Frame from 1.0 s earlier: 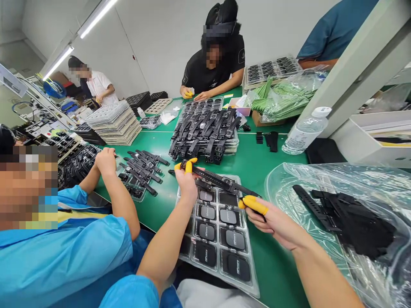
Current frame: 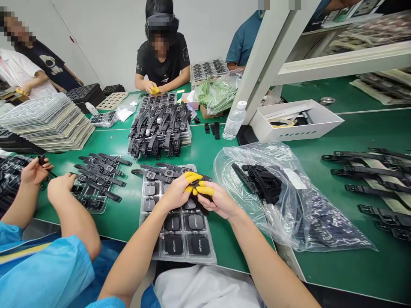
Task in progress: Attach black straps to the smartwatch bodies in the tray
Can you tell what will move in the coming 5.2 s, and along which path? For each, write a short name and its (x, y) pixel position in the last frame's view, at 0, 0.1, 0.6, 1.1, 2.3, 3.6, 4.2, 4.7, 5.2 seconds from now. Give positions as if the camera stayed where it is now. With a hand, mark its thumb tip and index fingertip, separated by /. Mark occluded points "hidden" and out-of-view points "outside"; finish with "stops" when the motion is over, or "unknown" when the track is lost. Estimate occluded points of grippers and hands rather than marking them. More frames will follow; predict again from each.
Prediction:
black smartwatch with straps: (196, 186) (196, 185) (197, 185) (198, 184) (163, 174) stops
black smartwatch body: hidden hidden hidden hidden hidden (179, 176) (187, 184) stops
pair of black watch straps: hidden hidden hidden hidden (238, 169) hidden (200, 205) (204, 205) (206, 207)
left hand: (189, 187)/(202, 178) (188, 186)/(201, 177) (194, 187)/(203, 176) (197, 187)/(203, 172) (167, 180)/(168, 178) (184, 178)/(179, 177) (186, 189)/(193, 178) stops
right hand: (194, 187)/(198, 192) (195, 186)/(199, 191) (197, 183)/(201, 187) (198, 181)/(201, 185) (233, 173)/(235, 168) unknown

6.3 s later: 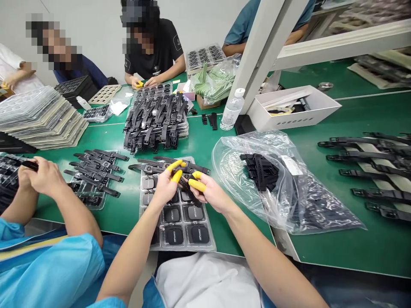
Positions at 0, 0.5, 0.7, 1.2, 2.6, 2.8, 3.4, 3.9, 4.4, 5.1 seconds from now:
black smartwatch body: (180, 170) (187, 178) (187, 177) (189, 179) (166, 178) (181, 171) (181, 171) (181, 171) hidden hidden
pair of black watch straps: (191, 187) (193, 195) (193, 195) (194, 195) (183, 181) (199, 176) (199, 176) (199, 176) hidden hidden
black smartwatch body: hidden hidden hidden hidden hidden (147, 180) (148, 179) (156, 169) (184, 169) (190, 170)
pair of black watch straps: hidden hidden hidden hidden hidden hidden (248, 150) (228, 148) (197, 182) (204, 188)
left hand: (182, 172)/(182, 161) (183, 181)/(194, 170) (183, 181)/(194, 171) (187, 183)/(194, 172) (151, 176)/(152, 174) (147, 183)/(148, 178) (142, 183)/(144, 178) (162, 175)/(156, 169) (185, 174)/(192, 164) (189, 173)/(196, 163)
right hand: (188, 180)/(191, 182) (188, 182)/(192, 184) (188, 181)/(192, 183) (189, 180)/(194, 182) (193, 174)/(192, 173) (226, 162)/(224, 156) (246, 155)/(246, 148) (223, 151)/(219, 147) (189, 175)/(189, 177) (194, 168)/(196, 172)

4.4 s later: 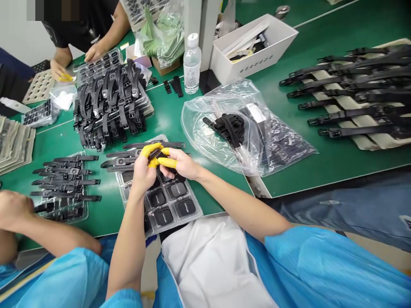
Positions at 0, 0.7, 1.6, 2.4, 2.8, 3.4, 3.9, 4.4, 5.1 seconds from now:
black smartwatch body: (154, 155) (159, 154) (159, 157) (157, 156) (161, 159) (162, 160) (162, 160) (166, 161) (159, 154)
pair of black watch straps: (168, 164) (176, 168) (175, 167) (171, 176) (172, 174) (170, 176) (171, 178) (174, 175) (174, 155)
left hand: (156, 159)/(160, 147) (159, 158)/(164, 144) (160, 162)/(159, 151) (157, 157)/(157, 148) (156, 166)/(166, 151) (156, 163)/(162, 151) (158, 164)/(164, 150) (165, 167)/(168, 154) (155, 158)/(153, 141)
right hand: (156, 161)/(160, 162) (160, 152)/(166, 154) (159, 154)/(165, 160) (159, 156)/(164, 158) (158, 165)/(166, 165) (159, 161)/(165, 163) (159, 160)/(166, 162) (162, 163)/(170, 162) (164, 158)/(168, 157)

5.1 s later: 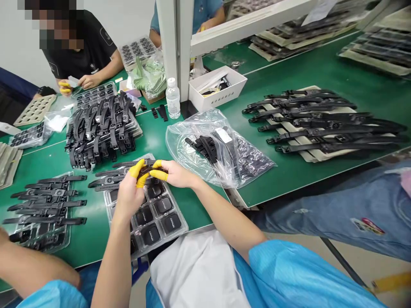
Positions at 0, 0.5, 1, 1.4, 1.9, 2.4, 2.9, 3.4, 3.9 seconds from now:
black smartwatch body: (145, 171) (117, 184) (114, 196) (114, 195) (109, 190) stops
pair of black watch straps: (159, 171) (130, 183) (131, 189) (133, 189) (99, 189) stops
black smartwatch body: hidden hidden hidden hidden hidden hidden hidden (143, 179) (134, 166)
pair of black watch straps: hidden hidden (188, 148) (189, 149) (176, 154) (179, 161) (177, 164) (180, 155) (164, 174)
left hand: (141, 175)/(140, 159) (105, 191)/(110, 187) (105, 200)/(107, 197) (103, 194)/(101, 193) (153, 198)/(154, 194) (153, 194)/(152, 195) (152, 194)/(151, 194) (147, 182)/(146, 185) (138, 167)/(137, 165)
right hand: (149, 174)/(153, 174) (178, 148)/(178, 143) (189, 151)/(189, 146) (189, 149)/(188, 148) (176, 148)/(174, 143) (186, 154)/(181, 146) (181, 166)/(176, 163) (178, 158)/(180, 155) (156, 162)/(156, 170)

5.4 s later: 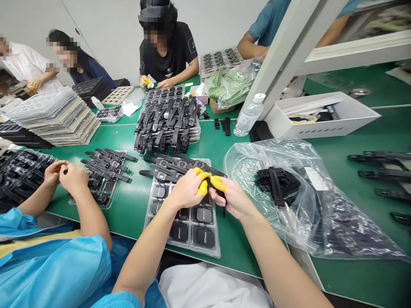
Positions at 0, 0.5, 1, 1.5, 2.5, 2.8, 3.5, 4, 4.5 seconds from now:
black smartwatch body: (205, 181) (206, 180) (205, 178) (207, 178) (177, 162) (197, 167) (207, 175) (208, 179) (204, 178)
pair of black watch straps: (220, 193) (221, 196) (215, 189) (217, 189) (201, 180) (209, 192) (215, 191) (212, 195) (216, 179)
left hand: (204, 184)/(210, 176) (205, 184)/(211, 176) (200, 181)/(212, 174) (205, 180)/(213, 173) (184, 159)/(179, 159) (200, 167)/(198, 160) (201, 179)/(215, 169) (205, 181)/(214, 172) (196, 171)/(201, 159)
right hand: (210, 179)/(212, 186) (211, 176)/(211, 183) (213, 174)/(217, 174) (214, 173)/(219, 174) (207, 179)/(204, 190) (209, 177)/(211, 178) (213, 178)/(215, 181) stops

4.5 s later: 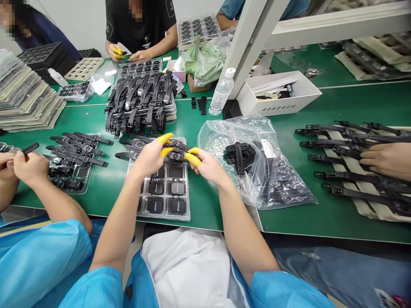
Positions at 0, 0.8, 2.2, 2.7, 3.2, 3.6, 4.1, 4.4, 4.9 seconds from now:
black smartwatch body: (176, 155) (173, 170) stops
pair of black watch straps: (187, 156) (190, 176) hidden hidden hidden hidden hidden hidden hidden
black smartwatch body: hidden (155, 164) (185, 157) (185, 158) (185, 155) (185, 157) (184, 156) (182, 157) (149, 142)
pair of black watch straps: hidden hidden (191, 179) (194, 176) (193, 174) (194, 174) (193, 175) (192, 175) (175, 157)
left hand: (168, 150)/(172, 137) (156, 166)/(158, 164) (177, 163)/(190, 152) (178, 164)/(191, 153) (181, 160)/(190, 148) (182, 163)/(189, 156) (180, 159)/(188, 153) (180, 159)/(187, 153) (158, 139)/(154, 139)
right hand: (184, 156)/(185, 159) (207, 155)/(210, 156) (180, 160)/(185, 168) (182, 159)/(187, 168) (184, 153)/(189, 157) (185, 152)/(189, 154) (184, 151)/(188, 152) (183, 152)/(187, 152) (180, 156)/(183, 167)

